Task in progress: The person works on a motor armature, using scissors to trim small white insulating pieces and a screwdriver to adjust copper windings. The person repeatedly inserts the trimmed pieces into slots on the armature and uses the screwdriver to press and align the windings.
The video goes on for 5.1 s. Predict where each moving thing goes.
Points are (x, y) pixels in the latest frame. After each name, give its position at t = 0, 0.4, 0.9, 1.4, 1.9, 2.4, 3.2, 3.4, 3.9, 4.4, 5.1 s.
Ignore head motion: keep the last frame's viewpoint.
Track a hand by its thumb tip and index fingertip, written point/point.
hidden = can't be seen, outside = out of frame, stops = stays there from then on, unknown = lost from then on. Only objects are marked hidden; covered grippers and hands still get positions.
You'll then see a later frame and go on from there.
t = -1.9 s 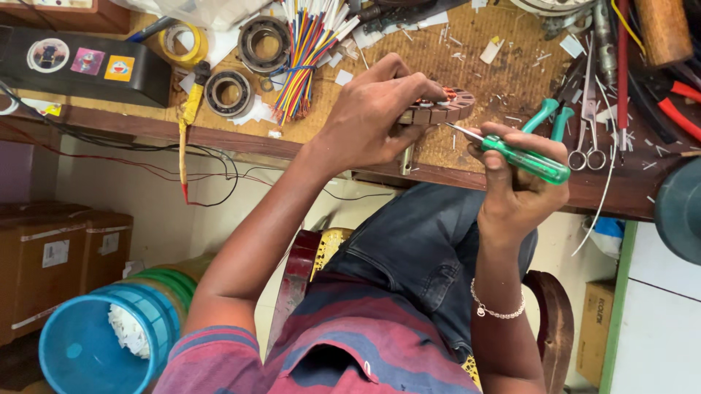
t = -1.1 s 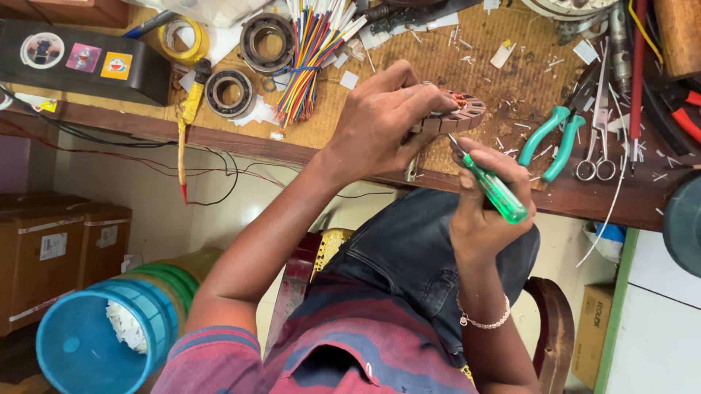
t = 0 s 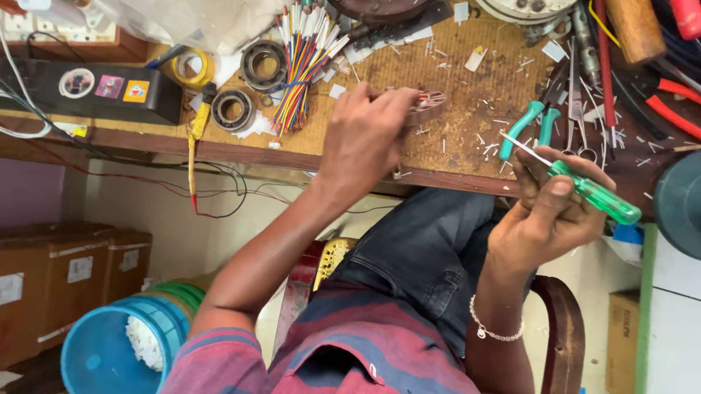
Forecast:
motor armature with copper windings: (407, 105) (418, 119) (420, 116) (418, 117) (415, 118) (407, 116) (413, 116) (411, 114) (410, 115) (413, 121) (420, 119)
green-handled screwdriver: (576, 183) (595, 197) (496, 182) (485, 164) (478, 167) (506, 171) (519, 130) (498, 133) (472, 149) (461, 130) (569, 151)
left hand: (399, 128)/(412, 96) (393, 138)/(413, 105) (411, 145)/(423, 103) (413, 143)/(422, 103) (416, 139)/(422, 107) (415, 147)/(407, 105) (402, 156)/(407, 117) (396, 156)/(414, 105) (399, 149)/(419, 110) (395, 150)/(420, 116) (408, 146)/(435, 101)
right hand: (565, 172)/(572, 159) (588, 189)/(588, 178) (473, 171)/(484, 162) (456, 152)/(470, 145) (448, 157)/(459, 144) (485, 166)/(499, 149) (491, 126)/(529, 116) (462, 129)/(501, 112) (436, 139)/(471, 132) (418, 122)/(443, 103) (550, 140)/(567, 132)

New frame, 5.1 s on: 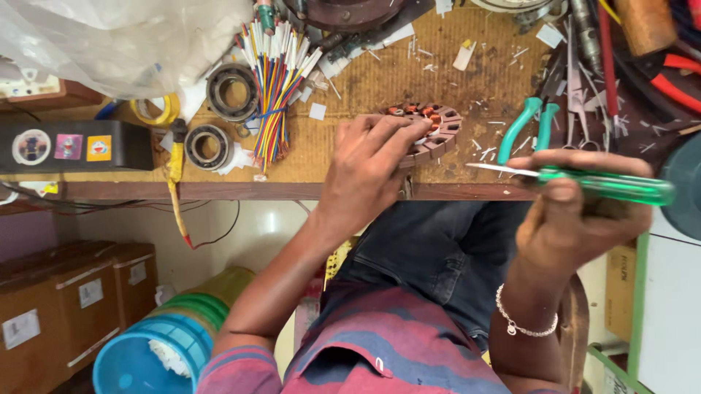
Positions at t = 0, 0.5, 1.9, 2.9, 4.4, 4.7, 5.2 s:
motor armature with copper windings: (412, 134) (421, 122) (421, 129) (411, 130) (390, 127) (391, 126) (400, 133)
green-handled screwdriver: (580, 182) (519, 178) (462, 207) (551, 190) (463, 186) (443, 192) (471, 193)
left hand: (400, 160)/(428, 116) (402, 143)/(426, 110) (411, 150)/(423, 105) (408, 153)/(432, 97) (376, 155)/(390, 127) (385, 156)/(387, 136) (381, 161)/(391, 136)
right hand: (561, 173)/(577, 154) (489, 177)/(522, 153) (429, 186)/(460, 178) (534, 183)/(551, 168) (419, 167)/(437, 158) (404, 167)/(419, 158) (436, 174)/(453, 164)

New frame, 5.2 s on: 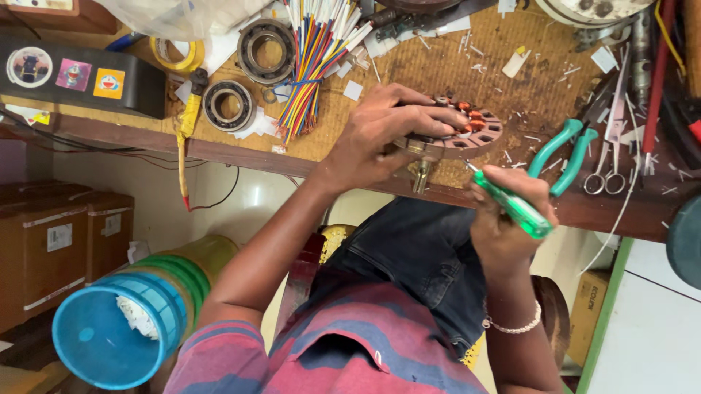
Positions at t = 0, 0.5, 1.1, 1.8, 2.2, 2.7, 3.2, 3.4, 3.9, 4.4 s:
motor armature with copper windings: (445, 129) (443, 121) (423, 123) (425, 131) (423, 124) (431, 117) (432, 113) (428, 109) (421, 114) (432, 116)
green-handled screwdriver: (508, 201) (582, 215) (528, 189) (547, 188) (551, 193) (532, 192) (520, 155) (515, 149) (530, 159) (516, 154)
left hand: (417, 154)/(437, 130) (428, 152)/(459, 114) (426, 153)/(423, 125) (402, 159)/(426, 126) (411, 148)/(442, 113) (419, 134)/(445, 101) (431, 138)/(450, 95) (427, 136)/(445, 91) (400, 133)/(424, 100) (419, 136)/(444, 89)
right hand: (475, 177)/(495, 169) (560, 207)/(577, 196) (504, 181)/(526, 177) (523, 176)/(547, 168) (535, 189)/(551, 180) (510, 180)/(536, 169) (489, 143)/(514, 126) (484, 143)/(509, 127) (496, 160)/(524, 137) (484, 145)/(509, 132)

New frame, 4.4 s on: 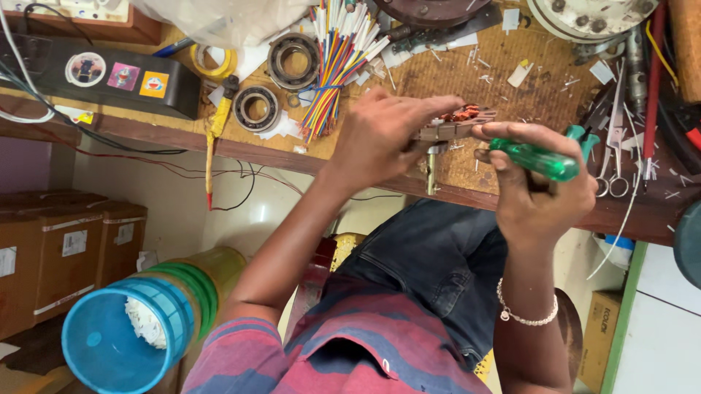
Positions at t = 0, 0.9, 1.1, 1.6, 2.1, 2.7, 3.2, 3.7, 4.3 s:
motor armature with copper windings: (442, 124) (447, 120) (459, 126) (459, 124) (454, 129) (457, 115) stops
green-handled screwdriver: (524, 155) (555, 87) (532, 72) (529, 45) stops
smaller ball bearing: (256, 108) (256, 108) (256, 108) (256, 108) (256, 108) (256, 108) (261, 102) (300, 53) (300, 51)
left hand: (433, 139)/(458, 94) (433, 140)/(462, 109) (440, 161)/(467, 103) (433, 149)/(467, 110) (441, 144)/(462, 112) (377, 152)/(344, 114) (276, 125)/(261, 110) (288, 76)/(269, 52) (278, 124)/(264, 106)
right hand: (496, 143)/(518, 131) (552, 100)/(566, 76) (530, 112)/(541, 85) (472, 147)/(479, 89) (479, 149)/(472, 98) (517, 144)/(533, 120) (555, 183)/(547, 174) (618, 222)/(601, 208) (612, 238)/(597, 234)

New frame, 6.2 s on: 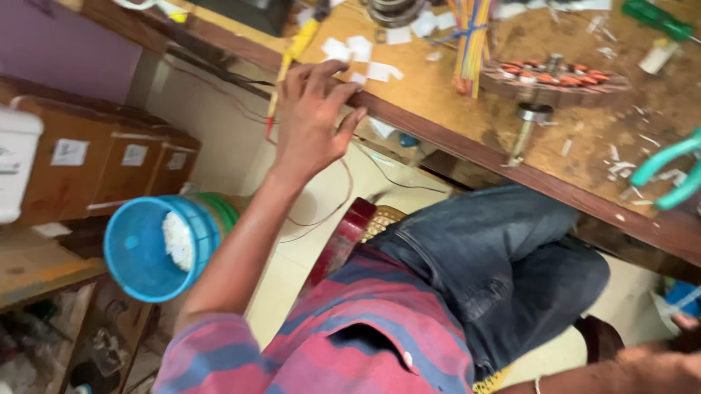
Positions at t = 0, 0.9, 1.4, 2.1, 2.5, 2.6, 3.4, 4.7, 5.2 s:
metal scissors: hidden outside (598, 294) (571, 242) (564, 235) (592, 245) outside stops
small white insulating paper piece: hidden (438, 187) (598, 220) (612, 214) (610, 198) (615, 190) (573, 213) (569, 214) (570, 209)
left hand: (349, 115)/(349, 85) (433, 181)/(438, 175) (590, 214)/(600, 207) (612, 208)/(612, 201) (613, 192)/(611, 190) (609, 185)/(616, 176) (561, 212)/(567, 204) (563, 216)/(577, 204) (556, 212)/(572, 200)

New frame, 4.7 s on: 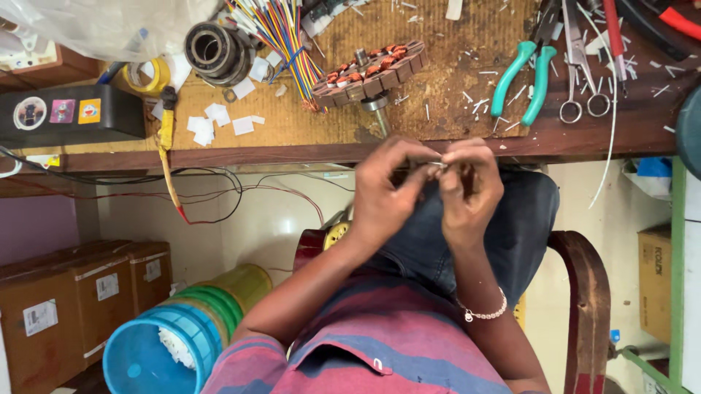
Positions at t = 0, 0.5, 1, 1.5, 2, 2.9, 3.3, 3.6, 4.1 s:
motor armature with copper windings: (369, 76) (369, 76) (369, 76) (369, 76) (369, 76) (368, 82) (381, 79) (373, 62) (369, 47)
small white insulating paper piece: (438, 165) (426, 164) (413, 169) (406, 172) (418, 184) (467, 137) (411, 103) (401, 78) (402, 78)
left hand: (434, 170)/(436, 154) (415, 174)/(417, 159) (404, 174)/(407, 166) (395, 171)/(395, 163) (400, 196)/(406, 169) (378, 113)/(369, 56) (382, 92)/(379, 53) (384, 84)/(372, 28) (376, 65)/(371, 20)
right hand: (447, 170)/(454, 161) (427, 161)/(439, 158) (417, 168)/(426, 164) (411, 164)/(422, 155) (427, 179)/(429, 173) (472, 131)/(482, 133) (418, 96)/(427, 97) (402, 77)/(412, 74) (404, 69)/(424, 66)

